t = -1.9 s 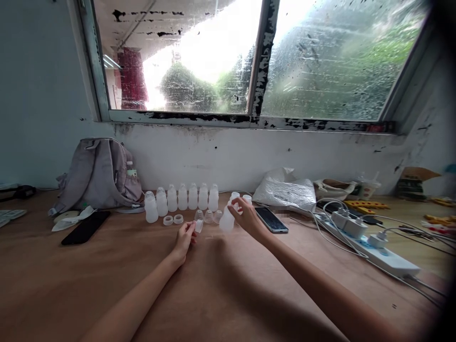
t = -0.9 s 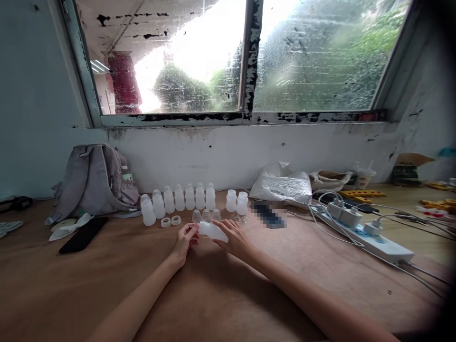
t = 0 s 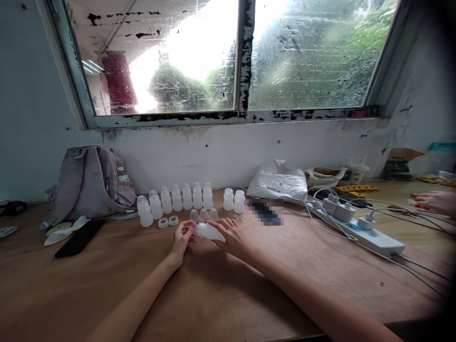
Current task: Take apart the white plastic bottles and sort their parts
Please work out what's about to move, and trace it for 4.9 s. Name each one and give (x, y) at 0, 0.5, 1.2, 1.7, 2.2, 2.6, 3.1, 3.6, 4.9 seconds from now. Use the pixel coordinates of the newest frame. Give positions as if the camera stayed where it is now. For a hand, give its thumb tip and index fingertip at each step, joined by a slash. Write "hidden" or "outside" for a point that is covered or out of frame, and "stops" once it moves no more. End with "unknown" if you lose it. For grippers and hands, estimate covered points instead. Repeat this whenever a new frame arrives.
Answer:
white plastic bottle: (214, 233) (215, 234) (220, 244) (213, 236) (218, 243) (221, 234) (223, 227) (226, 222) (226, 229)
white collar with clear teat: (200, 229) (202, 229) (202, 231) (202, 229) (203, 230) (207, 221) (209, 215) (211, 217) (211, 226)
clear bottle cap: (194, 216) (194, 216) (194, 216) (194, 216) (194, 216) (194, 216) (193, 215) (194, 218) (203, 226)
left hand: (195, 225)/(195, 223) (198, 227)/(196, 221) (202, 232)/(206, 227) (200, 227)/(205, 229) (200, 228)/(205, 229) (198, 224)/(202, 222) (198, 218)/(193, 206) (190, 215)/(192, 214) (206, 223)/(206, 222)
right hand: (214, 240)/(208, 222) (214, 241)/(208, 223) (214, 236)/(207, 238) (209, 245)/(207, 224) (213, 234)/(206, 236) (220, 222)/(212, 228) (222, 225)/(218, 222) (227, 220)/(225, 218) (227, 225)/(228, 226)

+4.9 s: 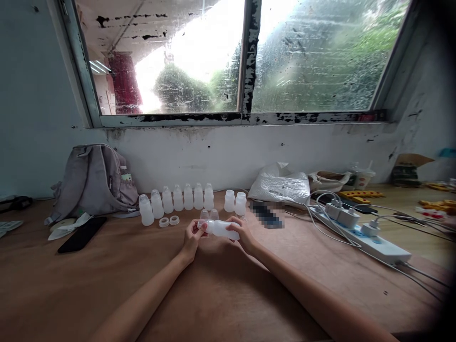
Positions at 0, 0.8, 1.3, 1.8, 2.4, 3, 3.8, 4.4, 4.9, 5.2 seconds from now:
white plastic bottle: (227, 230) (209, 238) (210, 236) (211, 235) (219, 199) stops
white collar with clear teat: (212, 227) (209, 223) (210, 220) (211, 220) (220, 190) stops
white screw ring: (175, 220) (175, 220) (175, 220) (175, 220) (175, 220) (175, 220) (182, 225) (203, 230) (206, 242) (207, 244)
clear bottle cap: (204, 226) (209, 216) (211, 214) (211, 214) (221, 184) stops
clear silicone teat: (235, 219) (235, 219) (235, 219) (235, 219) (235, 219) (235, 219) (235, 220) (205, 244) stops
left hand: (206, 224)/(206, 223) (210, 226)/(211, 220) (215, 240)/(212, 225) (216, 243)/(213, 227) (209, 239)/(208, 228) (206, 237)/(205, 232) (186, 225)/(185, 223) (209, 238)/(203, 225) (212, 249)/(212, 235) (214, 251)/(212, 236)
right hand: (228, 227)/(228, 227) (210, 244)/(212, 234) (214, 242)/(213, 230) (215, 220)/(212, 209) (221, 184)/(221, 180) (220, 189)/(221, 184) (235, 218)/(237, 214) (210, 244)/(209, 240) (221, 237)/(213, 231) (220, 237)/(213, 232)

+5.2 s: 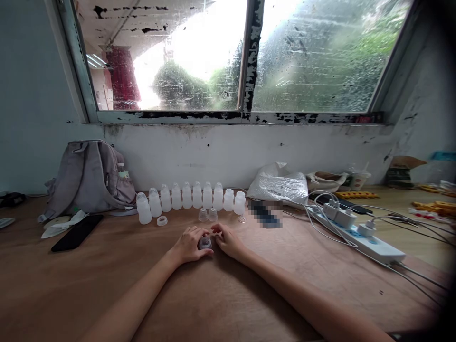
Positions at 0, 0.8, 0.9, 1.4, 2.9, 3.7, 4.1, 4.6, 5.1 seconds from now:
white plastic bottle: (228, 200) (228, 200) (228, 200) (228, 200) (228, 200) (218, 220) (218, 226) (218, 228) (217, 231)
white screw ring: (205, 243) (212, 233) (213, 233) (213, 234) (201, 223) (201, 223) (204, 224) (203, 226) (202, 229)
clear silicone teat: (206, 241) (208, 233) (208, 233) (209, 234) (196, 224) (197, 224) (199, 225) (198, 226) (197, 229)
left hand: (212, 251)/(211, 236) (205, 227)/(207, 227) (206, 229)/(210, 229) (208, 243)/(213, 236) (199, 223)/(198, 222) (198, 222)/(199, 223) (198, 221)/(200, 226) (198, 222)/(197, 232) (197, 221)/(196, 235)
right hand: (219, 237)/(212, 231) (216, 235)/(216, 233) (216, 234)/(216, 232) (217, 236)/(215, 231) (228, 199)/(229, 193) (217, 230)/(219, 215) (221, 233)/(213, 217) stops

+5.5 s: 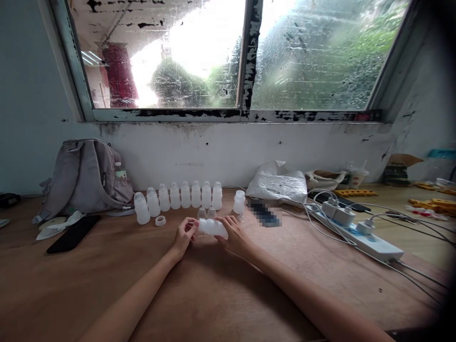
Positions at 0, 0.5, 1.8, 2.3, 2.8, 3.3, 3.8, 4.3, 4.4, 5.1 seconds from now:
white plastic bottle: (217, 228) (217, 228) (216, 230) (220, 233) (222, 233) (232, 217) (229, 228) (224, 236) (224, 236) (223, 240)
white screw ring: (202, 226) (203, 226) (203, 227) (203, 229) (205, 229) (220, 210) (213, 223) (205, 236) (205, 236) (205, 240)
clear bottle cap: (202, 213) (202, 213) (202, 213) (202, 213) (202, 213) (204, 211) (188, 226) (194, 235) (194, 235) (196, 240)
clear silicone teat: (197, 226) (198, 226) (199, 227) (199, 228) (201, 229) (214, 209) (206, 221) (199, 235) (199, 235) (198, 240)
left hand: (198, 223)/(198, 224) (197, 221)/(197, 222) (200, 222)/(203, 223) (204, 227)/(205, 224) (206, 229)/(207, 224) (208, 214)/(207, 206) (191, 232)/(187, 221) (198, 242)/(197, 230) (198, 243)/(198, 231) (203, 247)/(201, 236)
right hand: (218, 235)/(214, 219) (219, 235)/(214, 220) (217, 237)/(212, 222) (217, 228)/(217, 229) (219, 224)/(221, 226) (233, 212)/(237, 215) (228, 218)/(231, 223) (222, 227)/(225, 230) (221, 227)/(225, 230) (223, 230)/(226, 234)

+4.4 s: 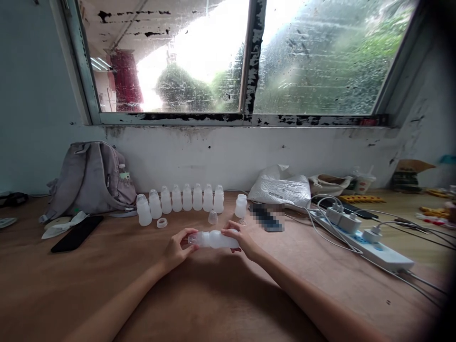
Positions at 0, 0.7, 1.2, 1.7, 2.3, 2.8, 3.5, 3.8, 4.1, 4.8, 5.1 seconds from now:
white plastic bottle: (225, 240) (224, 244) (206, 252) (208, 242) (225, 210) (229, 203) stops
white screw ring: (206, 239) (205, 244) (202, 232) (208, 226) (226, 199) (230, 194) stops
white screw ring: (162, 223) (162, 223) (162, 223) (162, 223) (162, 223) (162, 223) (170, 227) (173, 228) (176, 230) (204, 232) (203, 233)
clear bottle cap: (195, 238) (197, 244) (200, 223) (208, 221) (227, 194) (231, 190) stops
clear silicone teat: (199, 238) (199, 244) (201, 225) (208, 222) (227, 195) (231, 191) stops
clear silicone teat: (243, 223) (243, 223) (243, 223) (243, 223) (243, 223) (243, 223) (243, 223) (243, 221) (237, 222) (210, 232) (206, 236)
left hand: (199, 246)/(198, 234) (204, 250)/(201, 239) (195, 227)/(192, 218) (197, 233)/(196, 222) (187, 227)/(189, 225) (186, 227)/(188, 225) (176, 228)/(176, 220) (172, 227)/(169, 219) (180, 231)/(179, 223) (211, 239)/(205, 230) (209, 239)/(206, 230)
right hand: (222, 231)/(226, 234) (224, 233)/(227, 239) (206, 255)/(205, 243) (211, 241)/(212, 218) (224, 196)/(225, 193) (230, 190)/(231, 189) (236, 196)/(235, 196) (240, 218)/(246, 217) (235, 220)/(238, 220) (215, 227)/(213, 223) (211, 234)/(208, 231)

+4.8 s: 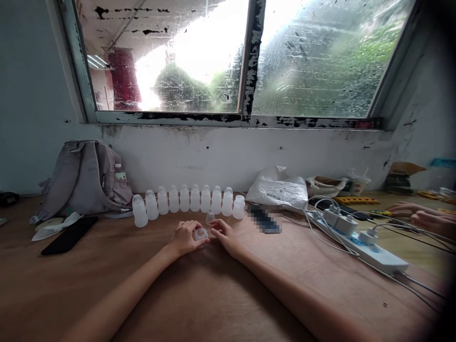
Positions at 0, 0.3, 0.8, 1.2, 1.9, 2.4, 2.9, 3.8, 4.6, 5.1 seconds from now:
white plastic bottle: (239, 207) (239, 207) (239, 207) (239, 207) (239, 207) (239, 207) (239, 207) (239, 207) (219, 224) (214, 233)
white screw ring: (201, 234) (200, 236) (201, 242) (201, 242) (208, 234) (208, 234) (209, 234) (201, 231) (195, 225) (197, 229)
clear silicone teat: (207, 234) (203, 238) (202, 241) (202, 238) (205, 233) (205, 233) (204, 234) (196, 231) (190, 225) (192, 228)
left hand: (209, 241)/(202, 232) (207, 241)/(203, 231) (207, 250)/(204, 238) (202, 237)/(202, 238) (204, 232)/(207, 232) (207, 236)/(207, 235) (204, 233)/(204, 231) (197, 226)/(198, 227) (190, 221)/(193, 226) (191, 223)/(195, 227)
right hand: (212, 229)/(210, 225) (208, 236)/(205, 233) (210, 235)/(206, 232) (213, 241)/(204, 233) (210, 234)/(210, 232) (209, 234)/(210, 229) (209, 233)/(211, 229) (236, 210)/(246, 205) (221, 231)/(224, 219) (217, 238)/(214, 225)

